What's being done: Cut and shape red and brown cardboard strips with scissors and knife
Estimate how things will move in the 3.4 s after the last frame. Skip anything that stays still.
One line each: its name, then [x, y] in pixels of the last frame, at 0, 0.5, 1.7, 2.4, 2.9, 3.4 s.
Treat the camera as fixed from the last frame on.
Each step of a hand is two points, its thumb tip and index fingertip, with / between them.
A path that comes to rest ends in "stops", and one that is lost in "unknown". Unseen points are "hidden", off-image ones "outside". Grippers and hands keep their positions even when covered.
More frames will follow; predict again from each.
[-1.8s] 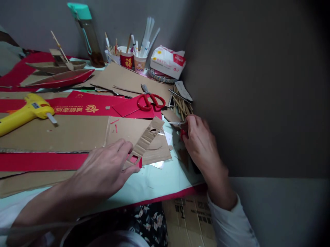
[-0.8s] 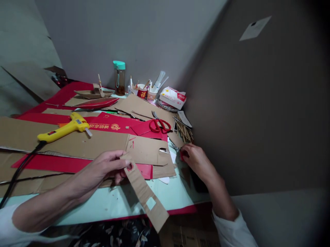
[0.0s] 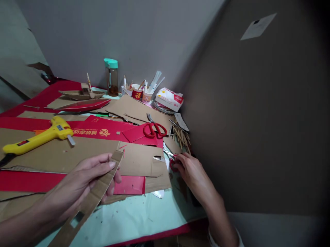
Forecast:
brown cardboard strip with two square holes: [95, 196] [91, 181] outside outside [18, 208] [72, 211]
left hand: [122, 162]/[116, 167] [107, 148]/[108, 151] outside outside unknown
right hand: [178, 162]/[175, 168] [167, 143]/[165, 146] [17, 168]/[26, 144] [19, 167]/[31, 143] [39, 225]/[31, 194] [86, 188]/[96, 196]

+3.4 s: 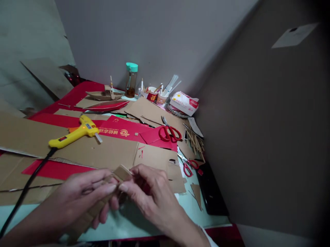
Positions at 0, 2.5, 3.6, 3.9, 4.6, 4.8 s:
brown cardboard strip with two square holes: [99, 202] hidden [140, 139] [139, 139] [128, 140] [129, 138]
tiny red-and-white cardboard sliver: [142, 154] hidden [143, 161] [144, 159] [140, 160] [139, 159]
right hand: [119, 184]/[126, 192] [143, 158]/[141, 154] [144, 159]/[147, 165] [147, 159]/[149, 162] [155, 158]/[156, 159] [152, 158]/[150, 166]

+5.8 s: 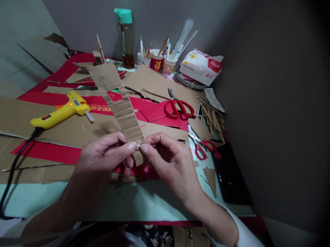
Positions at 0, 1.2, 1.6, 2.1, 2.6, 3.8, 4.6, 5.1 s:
brown cardboard strip with two square holes: [125, 117] [124, 119] [123, 125] [123, 126] [112, 136] [86, 127] [75, 115] [75, 118]
tiny red-and-white cardboard sliver: [138, 145] [135, 146] [134, 150] [134, 152] [121, 162] [107, 151] [116, 144] [118, 144]
left hand: [139, 143]/[130, 156] [135, 141]/[129, 158] [135, 145]/[125, 158] [138, 149]/[126, 155] [121, 157]/[110, 157] [108, 146]/[100, 154] [109, 142]/[107, 153] [111, 144]/[107, 154]
right hand: [140, 144]/[143, 152] [140, 145]/[143, 152] [136, 149]/[140, 157] [134, 153]/[140, 165] [123, 164]/[127, 176] [139, 127]/[139, 132] [111, 145]/[129, 145] [118, 144]/[133, 145]

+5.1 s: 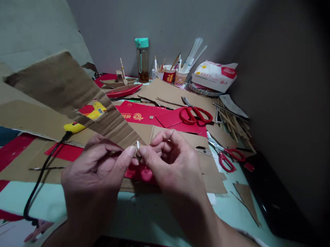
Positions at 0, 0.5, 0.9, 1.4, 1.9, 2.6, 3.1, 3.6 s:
brown cardboard strip with two square holes: [103, 118] [118, 126] [128, 134] [125, 133] [125, 131] [124, 129] [127, 126] [132, 131]
tiny red-and-white cardboard sliver: [138, 145] [135, 146] [139, 157] [136, 158] [134, 154] hidden hidden hidden
left hand: [131, 146]/[127, 157] [134, 142]/[126, 150] [137, 148]/[128, 158] [133, 147]/[125, 158] [140, 153]/[128, 159] [141, 147]/[131, 160] unknown
right hand: [139, 145]/[153, 146] [161, 135]/[161, 136] [163, 136]/[160, 141] [165, 131]/[162, 132] [134, 151]/[149, 169] [136, 156]/[150, 173] [138, 151]/[149, 166] [143, 152]/[151, 170]

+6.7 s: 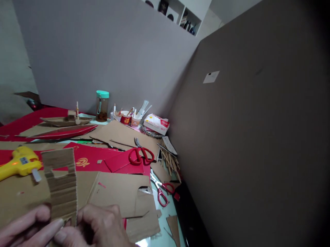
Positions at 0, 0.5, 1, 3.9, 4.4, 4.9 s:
brown cardboard strip with two square holes: hidden [56, 193] [64, 194] hidden hidden hidden
yellow hot glue gun: [12, 167] [12, 167] [12, 167] [12, 167] outside outside

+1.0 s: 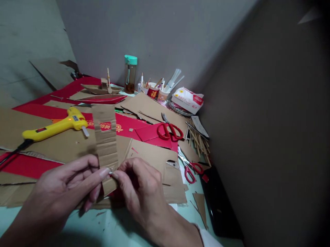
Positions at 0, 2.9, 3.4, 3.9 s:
brown cardboard strip with two square holes: [107, 149] hidden hidden outside
yellow hot glue gun: [59, 127] [59, 127] [58, 124] [49, 143]
right hand: [116, 169]/[118, 178] [67, 145]/[58, 138] [31, 132]/[37, 138] [24, 163]/[33, 171]

